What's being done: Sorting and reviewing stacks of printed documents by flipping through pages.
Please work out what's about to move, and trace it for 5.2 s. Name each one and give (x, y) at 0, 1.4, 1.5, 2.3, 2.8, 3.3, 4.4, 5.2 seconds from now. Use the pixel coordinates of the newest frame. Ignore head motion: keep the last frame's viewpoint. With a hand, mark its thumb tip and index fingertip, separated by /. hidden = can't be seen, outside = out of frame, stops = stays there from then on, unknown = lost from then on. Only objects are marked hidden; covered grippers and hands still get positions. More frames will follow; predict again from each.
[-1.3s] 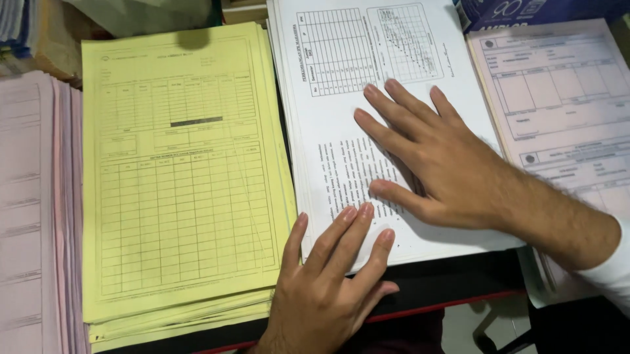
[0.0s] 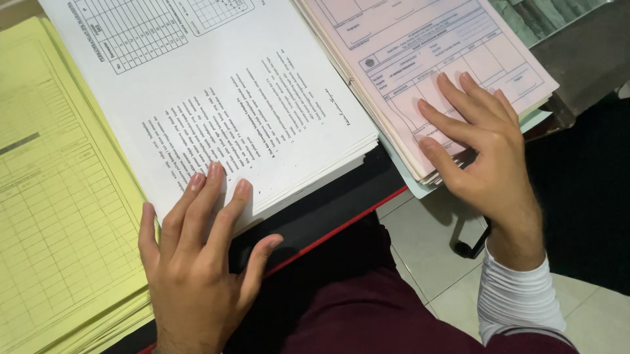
pink delivery form with blue print: (418, 44) (420, 52) (421, 50) (421, 44) (263, 109) (72, 209) outside outside
left hand: (279, 230)/(246, 188) (276, 234)/(247, 191) (277, 234)/(248, 191) (278, 221)/(239, 183) (219, 258)/(250, 248) outside outside outside
right hand: (421, 142)/(420, 105) (500, 134)/(468, 116) (489, 140)/(462, 124) (520, 147)/(503, 141) (342, 212)/(327, 222) (216, 279)/(208, 290) outside outside

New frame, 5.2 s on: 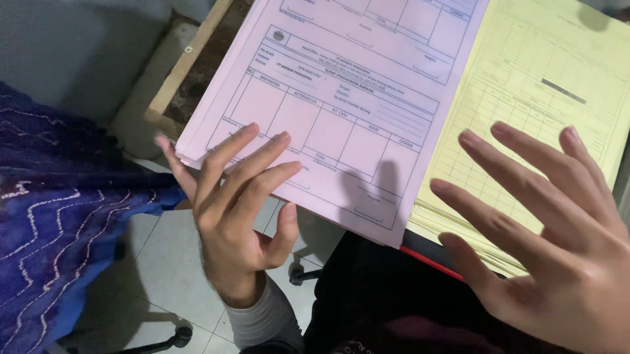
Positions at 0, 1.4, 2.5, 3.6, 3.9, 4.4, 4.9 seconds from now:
left hand: (295, 202)/(300, 172) (340, 222)/(340, 168) (387, 202)/(326, 102) (540, 249)/(535, 175) (559, 259)/(560, 226) outside outside
right hand: (441, 233)/(438, 189) (342, 89)/(309, 19) (343, 74)/outside (502, 285)/(522, 217) (545, 304)/(566, 261) outside outside

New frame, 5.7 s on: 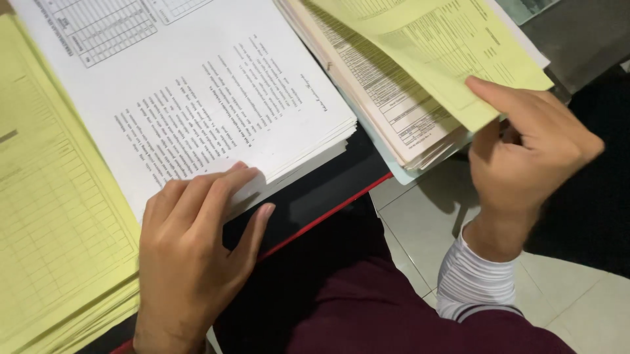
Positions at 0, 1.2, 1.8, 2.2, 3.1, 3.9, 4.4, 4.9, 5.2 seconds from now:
yellow Outsider form: (433, 29) (120, 242) (95, 225) (57, 217) (44, 194) (24, 181) stops
left hand: (265, 202)/(252, 175) outside outside/(82, 342) (95, 297)/(55, 271) (120, 282)/(27, 262) (93, 300)/(30, 271) (83, 303)/(37, 274) (72, 296)/(38, 274) (77, 299)/(29, 270)
right hand: (502, 117)/(472, 76) (113, 227)/(147, 168) (91, 243)/(79, 243) (127, 259)/(89, 247) (118, 287)/(46, 274) (39, 235)/outside (123, 264)/outside (112, 248)/outside (154, 278)/outside

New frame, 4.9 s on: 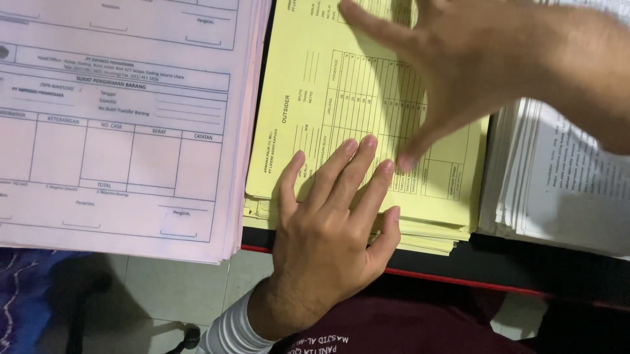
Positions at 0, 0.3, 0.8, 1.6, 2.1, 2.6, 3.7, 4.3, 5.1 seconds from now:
left hand: (394, 203)/(388, 164) (392, 209)/(386, 155) (411, 207)/(392, 133) (405, 213)/(401, 145) (591, 282)/outside (601, 272)/(625, 246) (581, 270)/(608, 245) (578, 272)/(607, 245) (574, 271)/(603, 244)
right hand: (403, 175)/(347, 8) (408, 226)/(332, 42) (397, 150)/(342, 1) (594, 257)/(617, 186) outside outside outside outside outside

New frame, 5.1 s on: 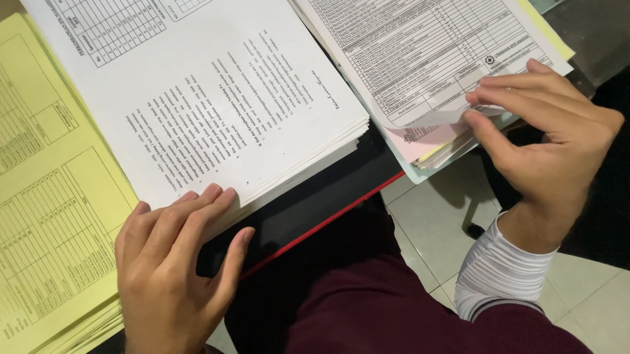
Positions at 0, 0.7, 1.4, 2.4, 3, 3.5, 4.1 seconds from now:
white checklist form: (418, 29) (394, 73) (192, 87) (187, 80) (188, 72) stops
left hand: (245, 226)/(228, 199) (252, 214)/(232, 185) (140, 241)/(158, 232) (193, 221)/(168, 204) (223, 216)/(217, 174) (223, 218)/(211, 180) (226, 214)/(215, 175)
right hand: (465, 102)/(477, 97) (475, 182)/(485, 146) (298, 161)/(272, 178) (257, 179)/(249, 169) (215, 163)/(182, 100) (128, 75)/(136, 38) (234, 165)/(191, 93)

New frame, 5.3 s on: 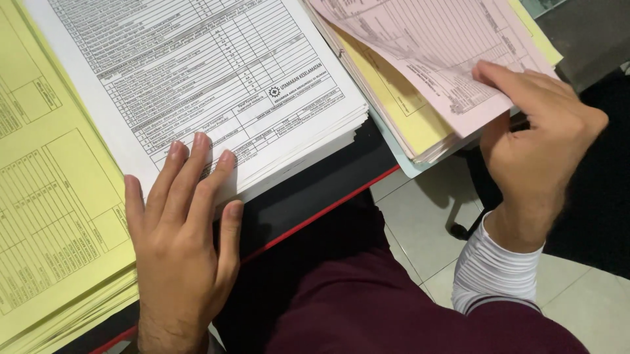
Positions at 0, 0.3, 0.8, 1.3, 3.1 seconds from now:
pink lined form with black print: (433, 34) (395, 61) (156, 140) outside outside
left hand: (236, 201)/(230, 157) (248, 197)/(228, 155) (139, 266)/(151, 274) outside outside
right hand: (492, 87)/(483, 66) (452, 139)/(441, 126) (280, 202)/(272, 214) (157, 296)/(153, 310) outside

